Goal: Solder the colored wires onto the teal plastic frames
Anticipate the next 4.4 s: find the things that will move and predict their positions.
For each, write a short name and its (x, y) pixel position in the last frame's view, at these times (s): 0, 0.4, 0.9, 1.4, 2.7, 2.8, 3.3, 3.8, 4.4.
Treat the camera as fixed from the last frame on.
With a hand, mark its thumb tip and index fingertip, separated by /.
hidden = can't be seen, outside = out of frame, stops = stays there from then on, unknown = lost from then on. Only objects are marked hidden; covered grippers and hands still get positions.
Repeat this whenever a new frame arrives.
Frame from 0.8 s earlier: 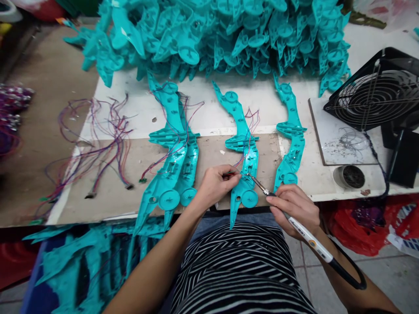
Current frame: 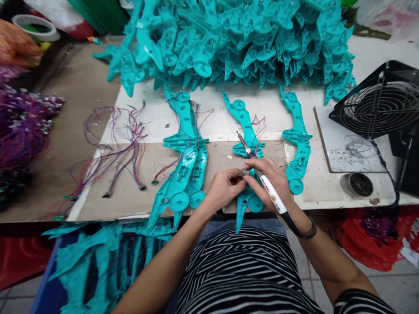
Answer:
white-handled soldering iron: (268, 186) (274, 181) (310, 208) (305, 215) (306, 219) (306, 219) (308, 222) (307, 226) (302, 233)
left hand: (246, 180)/(247, 183) (250, 175)/(250, 172) (251, 170)/(250, 174) (250, 171)/(250, 173) (250, 172)/(251, 174) (250, 171)/(251, 174) (247, 173)/(251, 166) (250, 178)/(250, 179) (250, 179)/(250, 182)
right hand: (247, 174)/(244, 164) (256, 169)/(252, 161) (284, 187)/(279, 180) (282, 195)/(275, 193) (284, 197)/(275, 193) (283, 197)/(275, 193) (285, 199)/(278, 196) (283, 204)/(278, 202) (277, 210)/(271, 208)

